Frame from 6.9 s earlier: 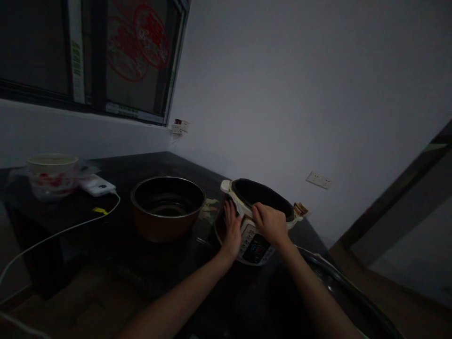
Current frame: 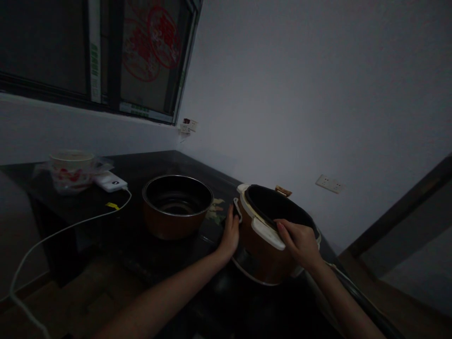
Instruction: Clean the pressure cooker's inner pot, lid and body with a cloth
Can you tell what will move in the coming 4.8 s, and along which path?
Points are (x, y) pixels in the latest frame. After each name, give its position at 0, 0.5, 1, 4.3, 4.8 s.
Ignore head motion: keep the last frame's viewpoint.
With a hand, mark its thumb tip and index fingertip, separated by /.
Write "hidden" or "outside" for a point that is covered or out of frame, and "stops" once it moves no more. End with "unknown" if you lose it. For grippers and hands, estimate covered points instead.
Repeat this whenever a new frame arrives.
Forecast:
left hand: (238, 216)/(234, 205) (244, 192)/(245, 194) (244, 214)/(240, 201) unknown

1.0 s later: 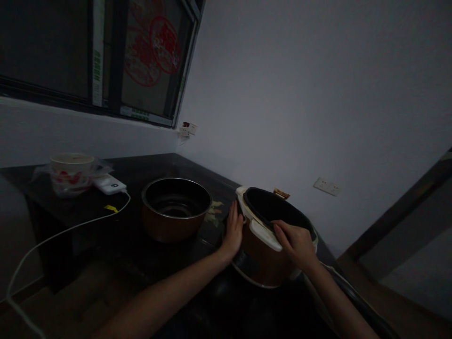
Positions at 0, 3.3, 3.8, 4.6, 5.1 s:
gold and white pressure cooker body: (272, 239) (269, 239) (267, 239) (265, 234) (258, 230)
black and light grey cloth: (237, 216) hidden (230, 213) (247, 251) (239, 241)
right hand: (275, 227)/(269, 228) (275, 224)/(268, 224) (275, 224)/(268, 224) (261, 211)/(258, 218) (247, 198)/(248, 199)

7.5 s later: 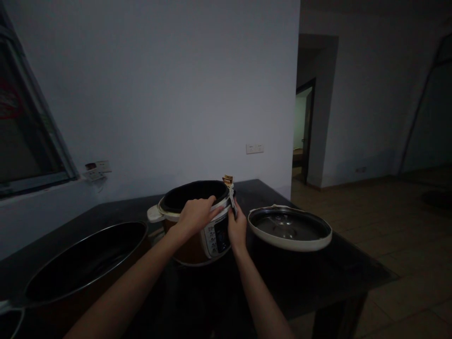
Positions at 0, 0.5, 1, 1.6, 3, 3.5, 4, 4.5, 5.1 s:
black and light grey cloth: (232, 201) (233, 203) (232, 202) (231, 200) (235, 216) (231, 234) (227, 254) (213, 262) (235, 234)
left hand: (221, 207)/(212, 204) (210, 216)/(205, 209) (208, 216)/(202, 210) (207, 213)/(202, 211) (207, 213)/(201, 210) (207, 213)/(202, 210) (211, 212)/(205, 208) (221, 206)/(212, 205) (220, 207)/(211, 207)

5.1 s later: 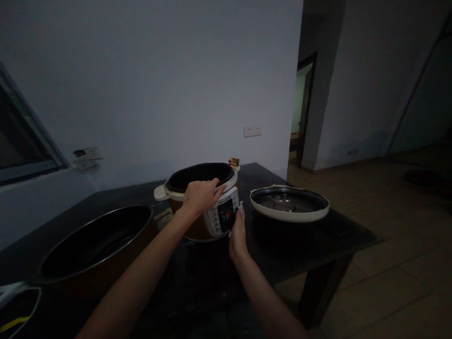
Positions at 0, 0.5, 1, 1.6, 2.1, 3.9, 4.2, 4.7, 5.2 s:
black and light grey cloth: (239, 212) (232, 204) (238, 183) (219, 204) (233, 193) (230, 199) (205, 221) (214, 221) (222, 221)
left hand: (225, 186)/(216, 187) (209, 191)/(206, 188) (196, 191)/(196, 196) (195, 192)/(189, 201) (222, 183)/(213, 189) (201, 187)/(194, 197) stops
right hand: (239, 209)/(242, 203) (228, 209)/(234, 200) (235, 185)/(237, 179) (204, 217)/(220, 198) (232, 196)/(234, 187) (220, 206)/(229, 194) (193, 232)/(207, 213) (239, 185)/(234, 181) (217, 223)/(226, 214)

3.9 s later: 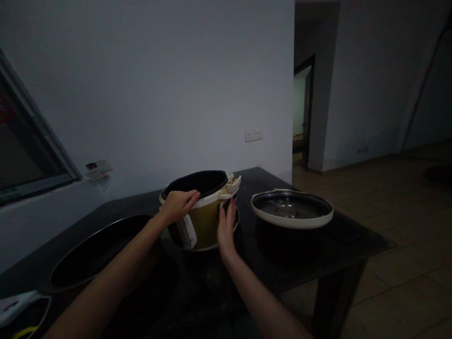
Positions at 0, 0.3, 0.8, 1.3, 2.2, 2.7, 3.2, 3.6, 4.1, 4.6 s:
black and light grey cloth: (229, 206) (203, 229) (213, 229) (221, 229) (233, 217) (233, 202) (231, 207) stops
left hand: (199, 195)/(193, 205) (198, 195)/(193, 205) (199, 195)/(193, 204) (199, 194)/(194, 204) (199, 194)/(194, 203) (199, 196)/(203, 191) (217, 187)/(211, 194) (210, 190)/(205, 197) (197, 195)/(192, 205) (195, 195)/(192, 205)
right hand: (217, 213)/(228, 201) (191, 241)/(205, 221) (238, 191)/(234, 187) (215, 231)/(226, 221) (229, 219)/(236, 213) (230, 206)/(234, 199) unknown

